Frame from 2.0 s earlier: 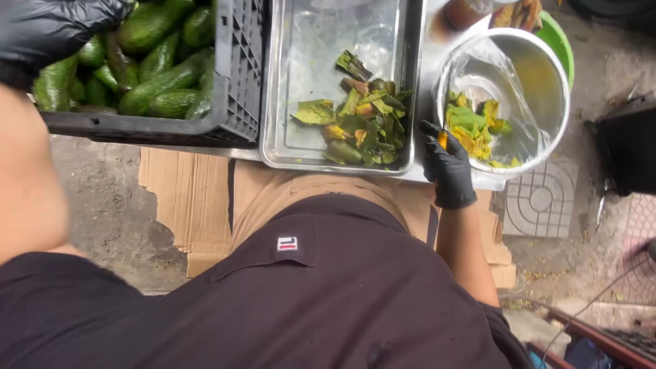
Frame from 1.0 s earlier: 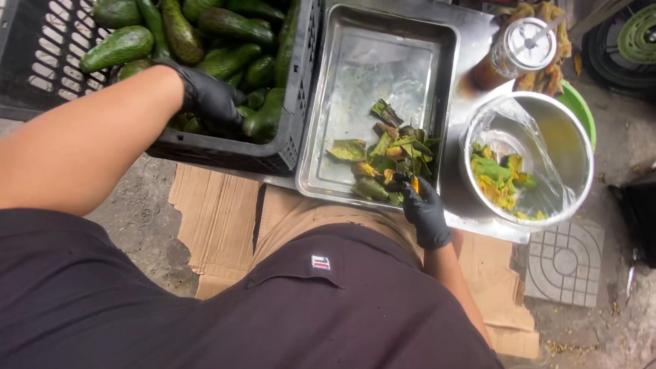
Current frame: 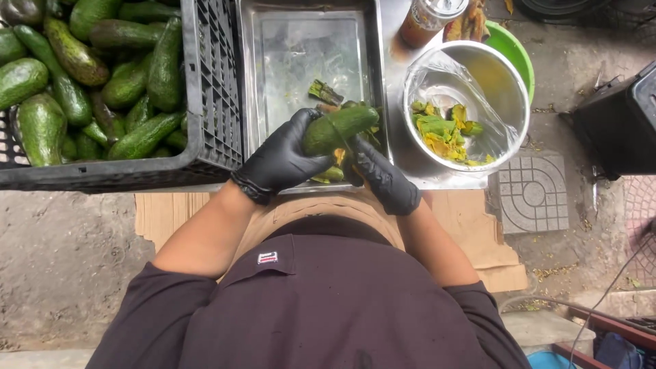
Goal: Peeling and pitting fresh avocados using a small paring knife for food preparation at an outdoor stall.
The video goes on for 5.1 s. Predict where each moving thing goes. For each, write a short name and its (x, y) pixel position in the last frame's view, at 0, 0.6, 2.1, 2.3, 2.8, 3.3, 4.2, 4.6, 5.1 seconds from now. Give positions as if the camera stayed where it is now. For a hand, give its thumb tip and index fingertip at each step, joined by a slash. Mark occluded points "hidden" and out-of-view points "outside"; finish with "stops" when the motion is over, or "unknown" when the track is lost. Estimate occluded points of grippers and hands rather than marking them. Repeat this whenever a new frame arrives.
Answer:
paring knife with orange handle: (346, 147) (329, 125) (320, 102) (336, 122) (338, 118) (336, 105) (366, 136) (351, 152) (359, 134)
green avocado: (338, 128) (339, 128) (297, 123) (303, 118) (320, 112) (316, 111) (331, 112) (322, 98) (329, 101)
left hand: (334, 155)/(335, 119) (320, 155)/(315, 115) (303, 133)/(305, 112) (313, 131)/(304, 99) (319, 111)/(319, 90) (311, 108)/(312, 88) (344, 133)/(342, 91) (331, 113)/(332, 80) (306, 92)/(331, 74)
right hand: (362, 158)/(340, 132) (342, 143)/(334, 128) (325, 98)/(310, 115) (340, 118)/(317, 108) (339, 139)/(345, 107) (347, 123)/(343, 113) (390, 168)/(384, 131) (378, 180)/(356, 152) (371, 167)/(366, 148)

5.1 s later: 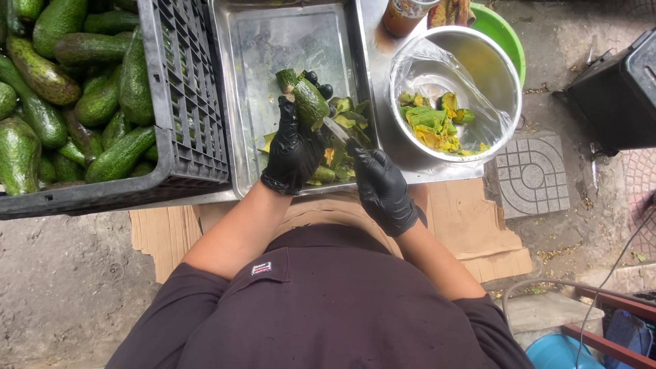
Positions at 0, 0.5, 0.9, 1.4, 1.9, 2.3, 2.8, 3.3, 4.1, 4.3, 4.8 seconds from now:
paring knife with orange handle: (343, 134) (344, 130) (335, 118) (347, 111) (366, 117) (332, 130) (330, 122) (347, 126) (328, 123) (336, 126) (358, 122)
green avocado: (310, 104) (312, 104) (307, 102) (327, 114) (319, 127) (306, 106) (310, 112) (307, 117) (309, 111) (307, 113) (312, 128)
left hand: (285, 97)/(310, 76) (294, 101)/(309, 77) (302, 105)/(312, 83) (326, 123)/(330, 100) (311, 113)/(329, 110) (286, 105)/(309, 94) (292, 110)/(311, 96) (307, 113)/(313, 100) (299, 109)/(311, 95) (292, 106)/(305, 94) (310, 122)/(318, 109)
right hand: (359, 167)/(351, 149) (358, 161)/(352, 139) (359, 157)/(348, 131) (355, 142)/(354, 111) (366, 136)/(362, 113) (341, 143)/(346, 110) (337, 145)/(337, 117) (346, 141)/(345, 116) (336, 143)/(335, 115) (342, 141)/(338, 118) (359, 136)/(356, 115)

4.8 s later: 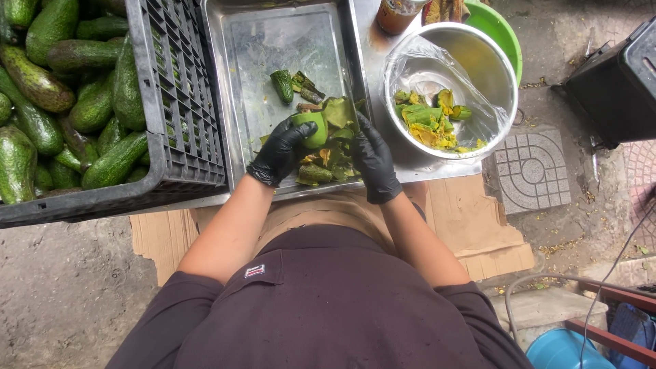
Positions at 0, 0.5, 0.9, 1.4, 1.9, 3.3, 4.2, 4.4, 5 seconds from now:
paring knife with orange handle: (357, 123) (325, 128) (334, 126) (358, 134) (419, 125) (443, 129) (443, 131) (439, 131) (438, 139)
green avocado: (311, 129) (307, 124) (314, 120) (328, 108) (404, 98) (423, 100) (423, 100) (417, 103) (427, 114)
left hand: (308, 123)/(316, 110) (308, 122)/(313, 102) (314, 126)/(312, 100) (334, 122)/(328, 84) (403, 101)/(411, 77) (425, 114)/(428, 79) (412, 106)/(422, 83) (415, 109)/(421, 90) (414, 98)/(431, 107)
right hand: (358, 137)/(355, 116) (337, 153)/(336, 124) (340, 149)/(338, 122) (373, 150)/(363, 132) (420, 144)/(419, 111) (452, 147)/(446, 119) (452, 146)/(446, 123) (447, 150)/(445, 121) (443, 147)/(444, 120)

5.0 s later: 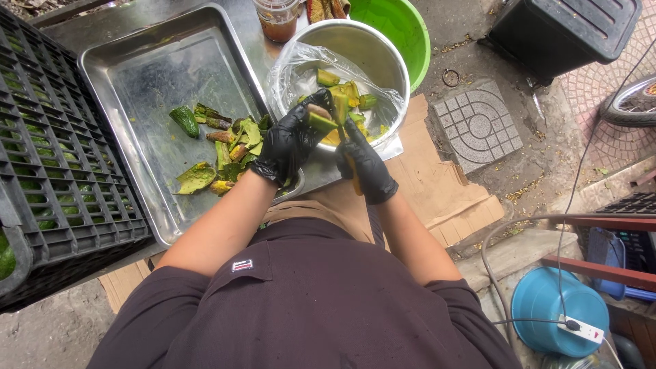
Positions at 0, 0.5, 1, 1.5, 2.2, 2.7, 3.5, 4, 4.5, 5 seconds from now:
paring knife with orange handle: (343, 138) (349, 120) (377, 133) (331, 151) (260, 148) (246, 147) (249, 140) (229, 146) stops
green avocado: (321, 119) (329, 100) hidden hidden hidden hidden hidden hidden hidden hidden
narrow avocado half: (184, 121) (184, 121) (184, 121) (198, 123) (223, 126) (218, 144) (192, 135) (196, 138) (178, 132) (183, 131)
left hand: (303, 107)/(322, 111) (321, 96)/(325, 79) (249, 111)/(258, 97) (205, 115)/(176, 113) (233, 138)/(214, 107) (234, 156)/(204, 126) (183, 139)/(184, 116) (208, 149)/(185, 117) (172, 141)/(178, 109) (175, 142)/(181, 111)
right hand: (348, 145)/(346, 116) (358, 141)/(357, 113) (379, 142)/(379, 115) (338, 157)/(334, 130) (261, 150)/(248, 133) (250, 143)/(246, 156) (267, 162)/(257, 144) (279, 178)/(242, 145) (269, 184)/(237, 160) (263, 180)/(239, 160)

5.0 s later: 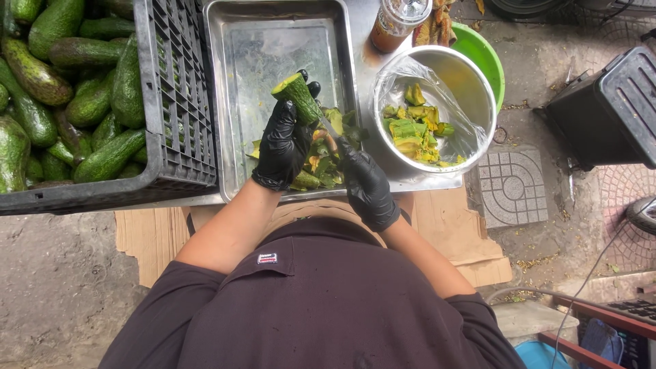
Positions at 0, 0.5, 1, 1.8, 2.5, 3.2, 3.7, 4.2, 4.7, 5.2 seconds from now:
paring knife with orange handle: (330, 129) (324, 126) (326, 124) (339, 131) (347, 131) (371, 132) (356, 155) (372, 144) (404, 137) (417, 131)
narrow avocado half: (297, 97) (307, 105) (306, 104) (309, 110) (298, 108) (312, 114) (282, 123) (361, 114) (394, 117) (400, 116)
left hand: (290, 105)/(301, 79) (301, 116)/(313, 90) (301, 113)/(310, 85) (296, 114)/(308, 97) (294, 111)/(305, 95) (306, 113)/(314, 85) (270, 125)/(290, 80) (361, 120)/(361, 81) (395, 131)/(398, 98) (398, 124)/(404, 95)
right hand: (348, 167)/(339, 140) (342, 163)/(338, 133) (342, 160)/(336, 130) (342, 135)/(336, 114) (358, 127)/(348, 151) (381, 131)/(358, 126) (369, 144)/(356, 141) (376, 156)/(381, 117) (403, 154)/(408, 126) (415, 148)/(424, 122)

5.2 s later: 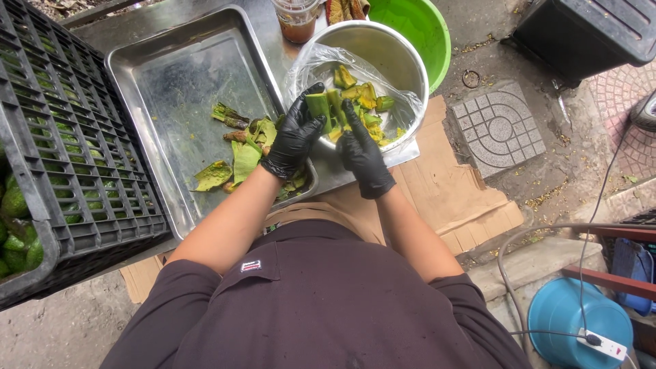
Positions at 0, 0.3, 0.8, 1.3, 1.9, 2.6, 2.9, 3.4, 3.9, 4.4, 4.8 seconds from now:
paring knife with orange handle: (341, 118) (358, 110) (351, 122) (343, 130) (340, 119) (348, 114) (349, 121) (311, 138) (267, 146) (237, 141) (263, 144)
narrow avocado half: (319, 110) (320, 111) (326, 112) (325, 115) (321, 110) (321, 114) (309, 118) (285, 115) (243, 130) (217, 131) (215, 129)
left hand: (321, 117)/(317, 86) (306, 102)/(321, 88) (322, 111)/(319, 85) (324, 115)/(319, 87) (321, 119)/(312, 86) (318, 115)/(317, 90) (313, 123)/(320, 91) (275, 106)/(290, 86) (234, 123)/(228, 94) (209, 131)/(202, 108) (208, 124)/(200, 102)
right hand: (345, 136)/(347, 106) (369, 137)/(377, 100) (357, 146)/(362, 111) (343, 141)/(342, 111) (353, 140)/(364, 104) (358, 134)/(360, 104) (357, 143)/(363, 105) (329, 161)/(322, 132) (287, 171)/(276, 144) (261, 169)/(242, 142) (269, 153)/(263, 129)

